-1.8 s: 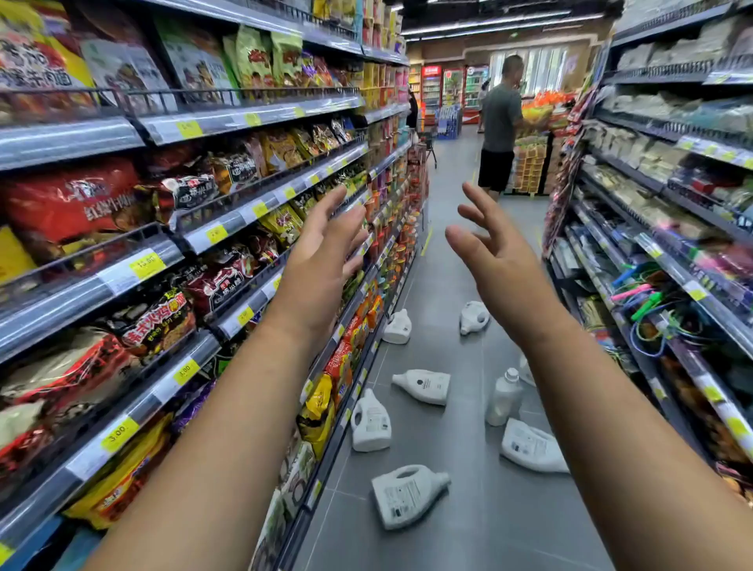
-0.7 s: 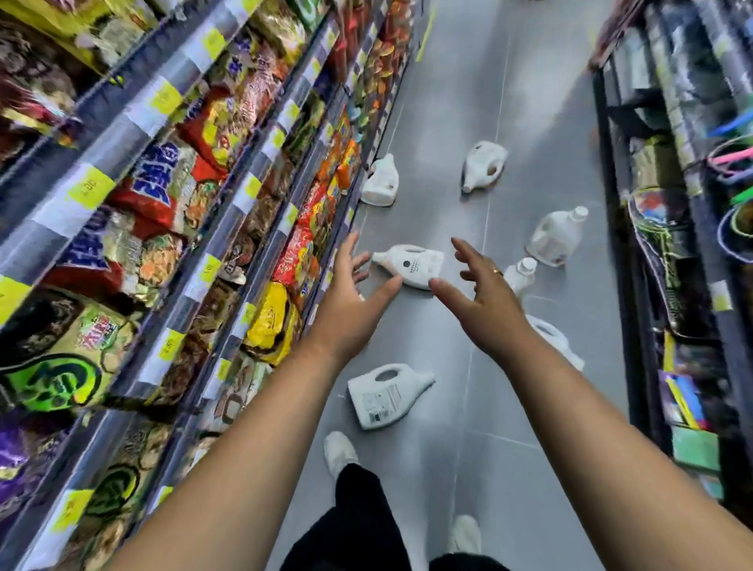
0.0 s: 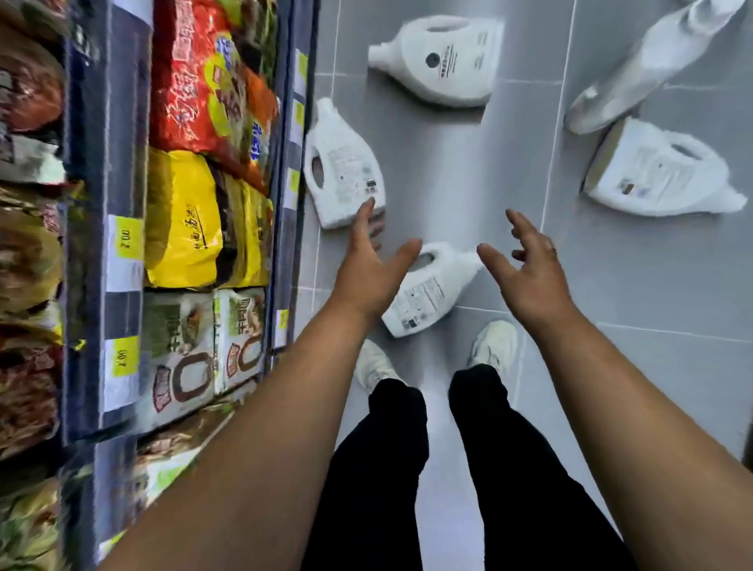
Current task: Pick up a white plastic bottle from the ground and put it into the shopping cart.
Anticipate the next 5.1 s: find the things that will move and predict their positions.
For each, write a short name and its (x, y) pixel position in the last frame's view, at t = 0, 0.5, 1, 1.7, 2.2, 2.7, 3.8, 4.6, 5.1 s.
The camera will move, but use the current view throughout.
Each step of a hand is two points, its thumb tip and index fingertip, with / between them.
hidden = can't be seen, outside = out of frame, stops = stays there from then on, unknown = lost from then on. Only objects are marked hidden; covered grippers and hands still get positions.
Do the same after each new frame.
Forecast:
white plastic detergent bottle: (431, 288) (431, 288) (429, 288) (432, 270) (221, 298) hidden hidden hidden outside
left hand: (416, 242)/(370, 203) (433, 261)/(412, 237) (422, 256)/(413, 258) (414, 237)/(406, 229) (166, 172)/(135, 104) unknown
right hand: (480, 244)/(506, 208) (451, 269)/(473, 253) (443, 267)/(470, 251) (443, 242)/(479, 206) (265, 3)/outside unknown

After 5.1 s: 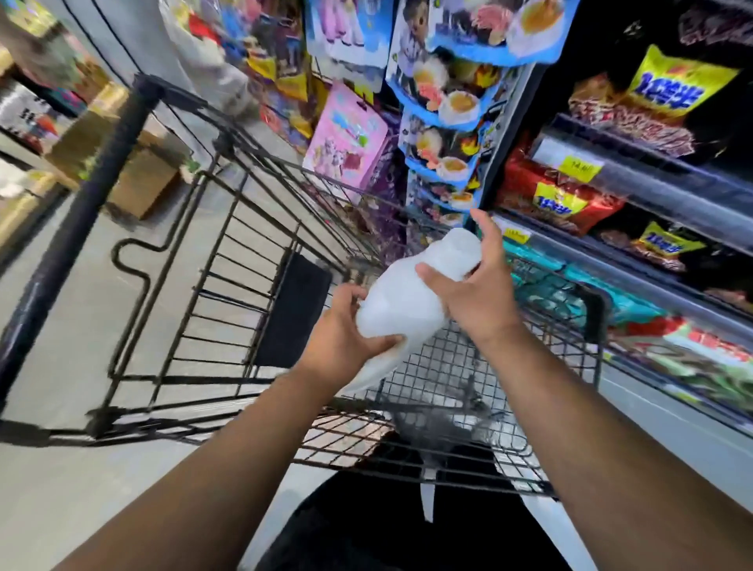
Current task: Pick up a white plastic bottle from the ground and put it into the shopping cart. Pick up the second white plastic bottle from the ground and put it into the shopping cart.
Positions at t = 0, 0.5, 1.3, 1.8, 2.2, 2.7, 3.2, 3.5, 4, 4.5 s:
white plastic detergent bottle: (406, 306) (366, 284) (328, 287) (341, 283) (400, 358) hidden hidden hidden hidden hidden
left hand: (402, 340)/(368, 300) (374, 321)/(348, 288) (356, 319)/(322, 290) (375, 304)/(338, 265) (638, 439)/(599, 326) outside unknown
right hand: (416, 268)/(463, 212) (373, 277)/(400, 233) (326, 299)/(335, 245) (395, 290)/(436, 234) (747, 445)/outside unknown

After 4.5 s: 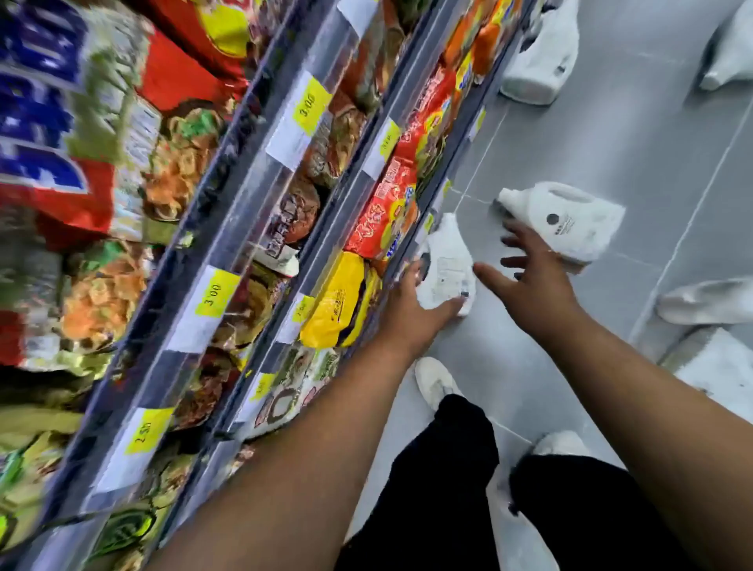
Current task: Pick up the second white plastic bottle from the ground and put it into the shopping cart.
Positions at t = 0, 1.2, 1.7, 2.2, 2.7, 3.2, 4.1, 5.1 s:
white plastic detergent bottle: (446, 266) (444, 271) (463, 277) (513, 261) (563, 230) hidden hidden hidden
left hand: (458, 302)/(423, 261) (447, 289)/(428, 269) (465, 289)/(448, 268) (516, 287)/(481, 244) (615, 329)/(451, 183) unknown
right hand: (473, 265)/(500, 221) (450, 277)/(461, 246) (469, 278)/(485, 251) (520, 268)/(551, 224) (593, 245)/(638, 82) unknown

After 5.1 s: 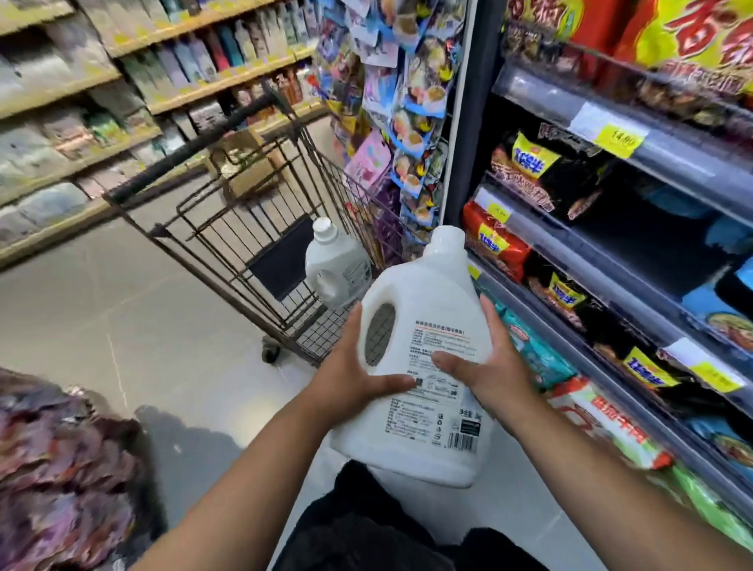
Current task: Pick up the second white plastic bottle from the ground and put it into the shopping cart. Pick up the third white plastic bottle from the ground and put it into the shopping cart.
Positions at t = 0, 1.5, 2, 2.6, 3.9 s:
white plastic detergent bottle: (424, 359) (383, 265) (383, 259) (374, 266) (384, 330)
left hand: (418, 379)/(371, 293) (375, 308)/(374, 257) (376, 299)/(373, 256) (369, 300)/(363, 260) (528, 493)/(545, 391)
right hand: (430, 359)/(468, 298) (383, 309)/(424, 274) (384, 300)/(420, 270) (380, 309)/(412, 278) (534, 495)/(614, 470)

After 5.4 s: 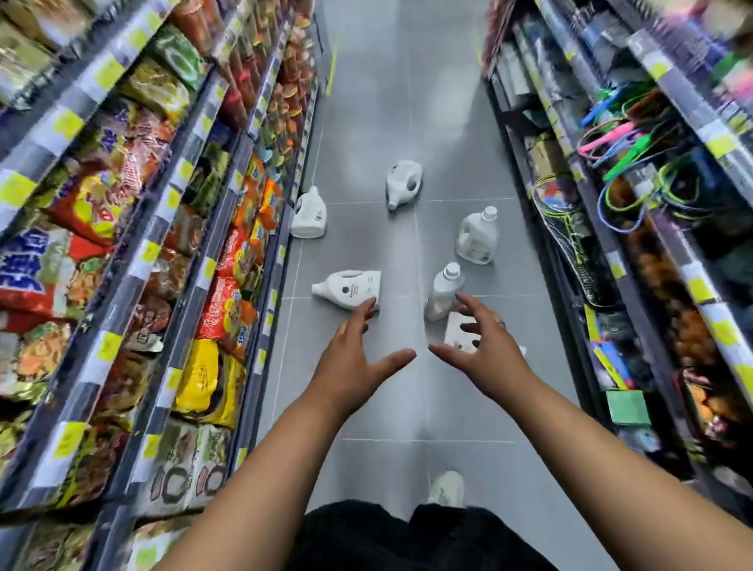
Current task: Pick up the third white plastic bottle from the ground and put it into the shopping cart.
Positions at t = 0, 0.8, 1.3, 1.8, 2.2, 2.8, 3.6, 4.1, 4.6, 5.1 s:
white plastic detergent bottle: (444, 292) (444, 292) (444, 292) (446, 289) (447, 289) (438, 280) (549, 227) outside outside hidden
left hand: (416, 346)/(376, 291) (437, 233)/(425, 212) (444, 279)/(428, 263) (445, 302)/(436, 292) (447, 296)/(435, 290) (440, 276)/(423, 265) (538, 227)/(550, 179) outside unknown
right hand: (434, 342)/(458, 290) (461, 234)/(483, 219) (451, 273)/(467, 259) (441, 275)/(457, 264) (444, 271)/(461, 262) (443, 249)/(463, 248) (592, 183)/(648, 194) outside unknown

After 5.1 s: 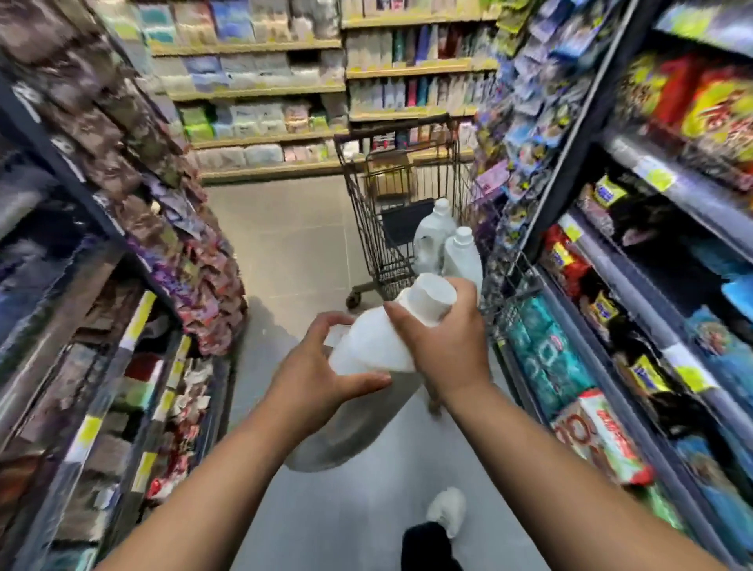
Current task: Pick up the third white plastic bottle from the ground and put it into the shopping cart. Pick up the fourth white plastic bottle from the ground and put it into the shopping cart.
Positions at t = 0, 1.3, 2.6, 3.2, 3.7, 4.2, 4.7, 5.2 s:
white plastic detergent bottle: (367, 371) (466, 181) (448, 242) (441, 235) (444, 220) (451, 213) hidden hidden
left hand: (392, 383)/(356, 325) (454, 207)/(464, 193) (428, 259)/(450, 253) (434, 254)/(443, 251) (442, 238)/(459, 230) (511, 276)/(541, 263) outside unknown
right hand: (386, 305)/(435, 279) (473, 192)/(508, 197) (444, 249)/(465, 256) (432, 244)/(455, 249) (452, 238)/(479, 244) (539, 289)/(575, 302) outside unknown

